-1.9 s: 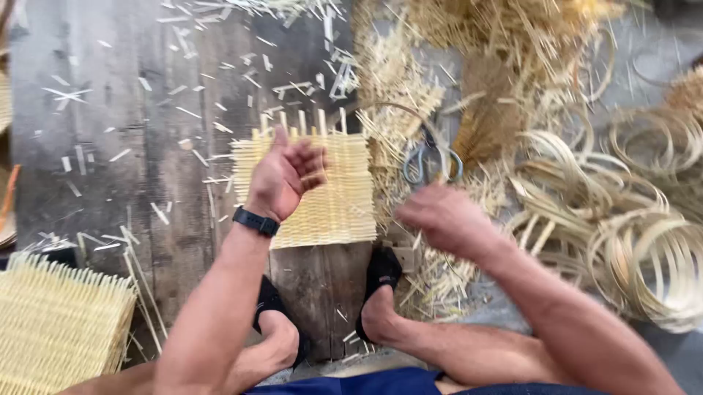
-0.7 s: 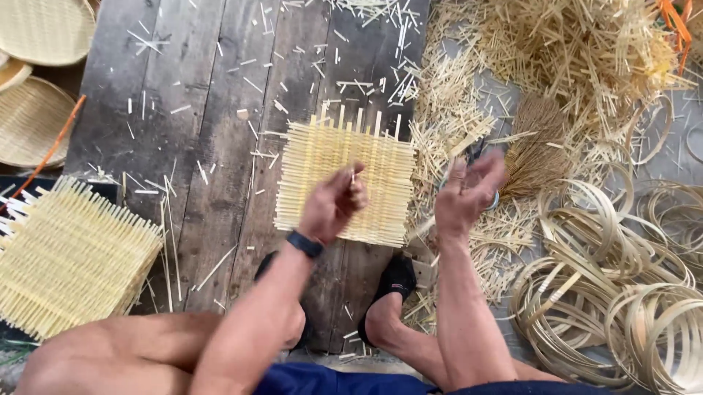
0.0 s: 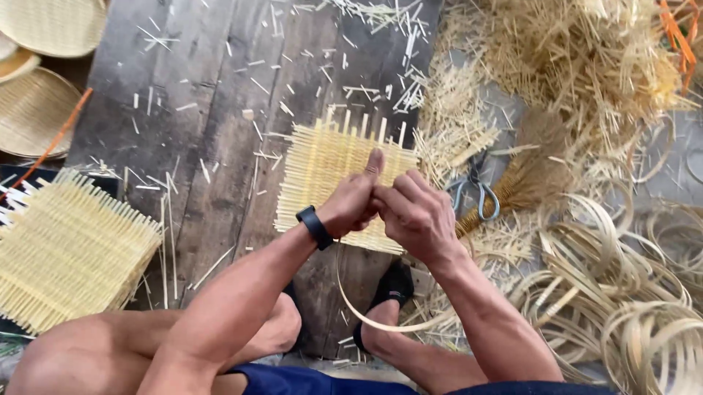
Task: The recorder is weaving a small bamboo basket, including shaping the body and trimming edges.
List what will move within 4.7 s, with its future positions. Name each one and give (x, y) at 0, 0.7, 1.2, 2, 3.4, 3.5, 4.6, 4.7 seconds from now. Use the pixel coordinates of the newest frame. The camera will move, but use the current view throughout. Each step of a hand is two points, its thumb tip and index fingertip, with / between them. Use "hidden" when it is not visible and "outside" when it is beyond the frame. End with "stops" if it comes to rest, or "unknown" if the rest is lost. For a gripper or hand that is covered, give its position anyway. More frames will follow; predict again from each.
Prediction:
woven bamboo mat shaped into a small basket: (343, 184) (343, 184) (343, 184) (343, 184) (354, 175) (353, 183) (340, 200) (343, 201)
thin bamboo hoop: (398, 269) (387, 200) (365, 177) (350, 195) (352, 188) (353, 197) (339, 207) (341, 207)
left hand: (375, 155)/(367, 202) (338, 153)/(337, 176) (301, 163)/(312, 154) (304, 184)/(303, 180) (344, 141)/(350, 144) (344, 144)/(353, 145) (348, 163)/(347, 161) (354, 153)/(340, 165)
right hand: (387, 202)/(379, 193) (462, 189)/(443, 203) (407, 198)/(412, 189) (396, 201)/(400, 196) (322, 227)/(320, 195) (315, 238)/(322, 204) (373, 180)/(377, 176) (376, 161)/(380, 176)

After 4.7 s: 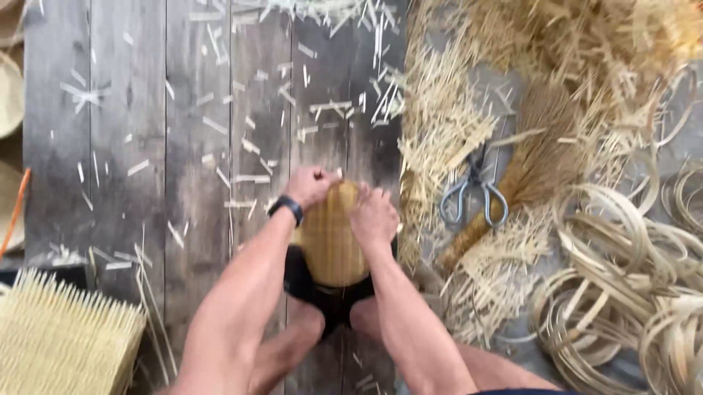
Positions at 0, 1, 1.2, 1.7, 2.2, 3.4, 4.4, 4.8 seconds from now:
woven bamboo mat shaped into a small basket: (334, 236) (332, 225) (330, 235) (327, 229) (347, 234) (345, 193) (362, 201) (360, 202)
round wooden mold with handle: hidden hidden hidden hidden hidden (348, 193) (366, 200) (364, 203)
blue-handled scissors: (475, 187) (475, 187) (475, 187) (475, 187) (475, 187) (480, 205) (417, 194) (416, 196)
left hand: (338, 171)/(325, 186) (356, 164)/(342, 172) (346, 174)/(331, 181) (284, 193)/(284, 204) (318, 166)/(288, 136) (362, 218)/(362, 177) (387, 219)/(377, 186) (375, 229)/(376, 197)
right hand: (364, 181)/(371, 195) (367, 171)/(363, 194) (355, 167)/(360, 184) (282, 179)/(305, 177) (387, 179)/(376, 164) (474, 214)/(490, 215) (416, 200)/(440, 194) (419, 204)/(437, 191)

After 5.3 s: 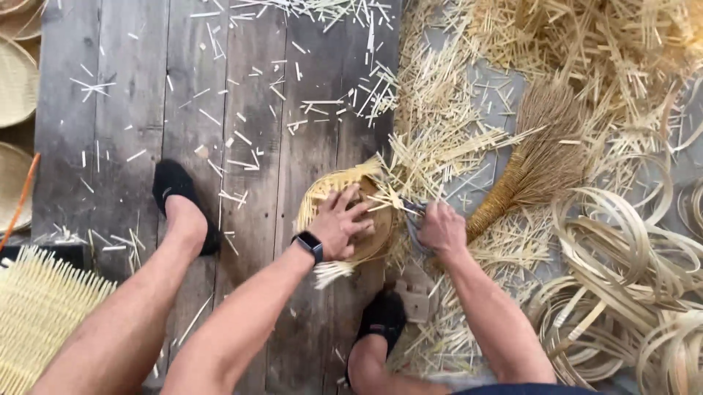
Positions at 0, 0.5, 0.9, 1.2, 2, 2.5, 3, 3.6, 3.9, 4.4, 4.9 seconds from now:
woven bamboo mat shaped into a small basket: (346, 214) (351, 217) (350, 215) (352, 218) (354, 223) (347, 225) (343, 225) (335, 221) (337, 224) (340, 226) (341, 228)
blue-handled scissors: (412, 211) (425, 212) (421, 212) (423, 223) (413, 212) (399, 213) (408, 217) (406, 220) (410, 223) (422, 223) (446, 227)
left hand: (349, 249)/(371, 222) (362, 240)/(336, 186) (362, 241)/(343, 182) (370, 239)/(337, 181) (359, 251)/(366, 193) (378, 231)/(355, 199) (361, 251)/(362, 203) (368, 232)/(316, 194) (358, 249)/(339, 194) (347, 257)/(360, 203) (353, 266)/(359, 207)
right hand: (424, 227)/(432, 215) (433, 215)/(443, 209) (429, 218)/(441, 215) (419, 234)/(433, 241) (418, 228)/(437, 200) (419, 222)/(431, 188) (407, 219)/(429, 224) (417, 229)/(427, 219) (408, 215)/(425, 221) (423, 227)/(434, 236) (445, 230)/(448, 238)

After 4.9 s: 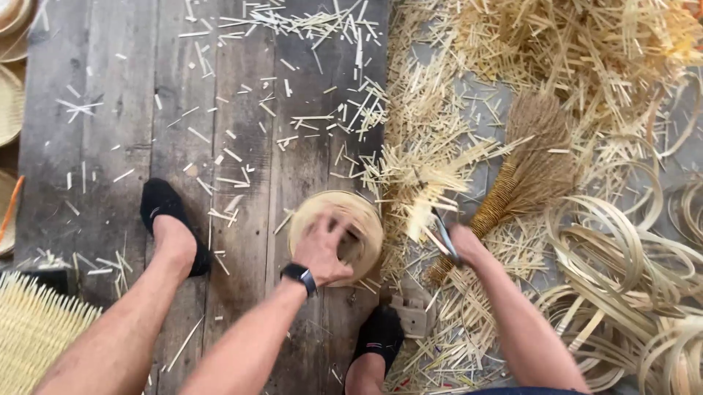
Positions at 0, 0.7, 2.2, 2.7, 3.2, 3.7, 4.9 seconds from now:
woven bamboo mat shaped into a small basket: (336, 236) (328, 236) (340, 255) (342, 260) (344, 250) (323, 257) (282, 159)
round wooden mold with handle: (337, 236) (328, 236) (343, 255) (348, 254) (351, 245) (348, 246) (420, 252)
blue-handled scissors: (442, 230) (458, 182) (437, 216) stops
left hand: (349, 274)/(353, 214) (321, 205)/(302, 187) (315, 227)/(302, 224) (320, 278)/(325, 275) (325, 273)/(329, 273) (304, 241)/(318, 223) (273, 194)/(276, 194)
right hand: (441, 234)/(444, 242) (454, 200)/(474, 202) (384, 260)/(386, 259) (381, 271)/(379, 279) (384, 269)/(381, 273) (337, 264)/(383, 228) (433, 263)/(451, 230)

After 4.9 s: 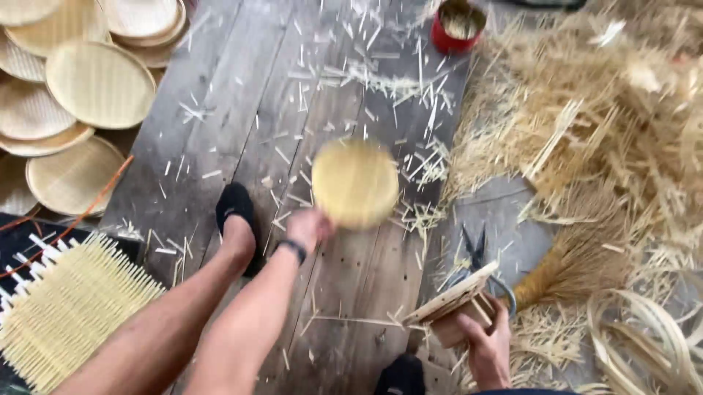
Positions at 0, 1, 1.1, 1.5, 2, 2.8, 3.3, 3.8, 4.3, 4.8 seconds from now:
woven bamboo mat shaped into a small basket: (355, 183) outside stops
round wooden mold with handle: (455, 302) (380, 266) (381, 267) (379, 251) (377, 244) hidden hidden hidden hidden hidden
square woven bamboo mat: (75, 307) (75, 307) (89, 306) (83, 297) (43, 212) (368, 258) (365, 264) (352, 258) (352, 254) (363, 252)
square woven bamboo mat: hidden hidden hidden hidden (112, 280) (124, 256) stops
left hand: (324, 211)/(327, 212) (293, 226)/(306, 196) (293, 215)/(304, 186) (277, 205)/(286, 180) (205, 190)/(209, 166) (327, 258)/(305, 227) (318, 247)/(314, 239) (344, 309)/(340, 302) (349, 311)/(345, 303) (394, 222)/(410, 232)
right hand: (467, 315)/(487, 288) (411, 289)/(399, 285) (411, 288)/(400, 286) (413, 278)/(401, 278) (414, 288)/(401, 289) (419, 284)/(420, 280) (406, 286)/(411, 280) (403, 280)/(408, 275) outside outside

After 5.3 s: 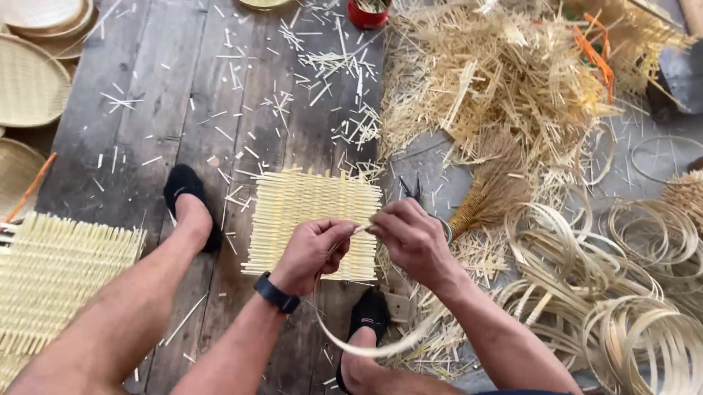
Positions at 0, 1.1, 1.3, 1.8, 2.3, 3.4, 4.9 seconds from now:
square woven bamboo mat: (314, 225) (314, 225) (314, 225) (314, 225) (314, 225) (314, 225) (323, 204)
thin bamboo hoop: (371, 291) (365, 240) (357, 238) (324, 218) (316, 224) (316, 229) (320, 216)
left hand: (351, 220)/(352, 235) (322, 172)/(320, 190) (317, 166)/(305, 186) (280, 203)/(277, 199) (273, 218)/(271, 212) (274, 221)/(269, 217) (316, 176)/(320, 175)
right hand: (372, 229)/(374, 217) (417, 180)/(412, 206) (399, 182)/(416, 207) (370, 213)/(372, 211) (361, 228)/(363, 225) (357, 229)/(365, 224) (300, 188)/(301, 167)

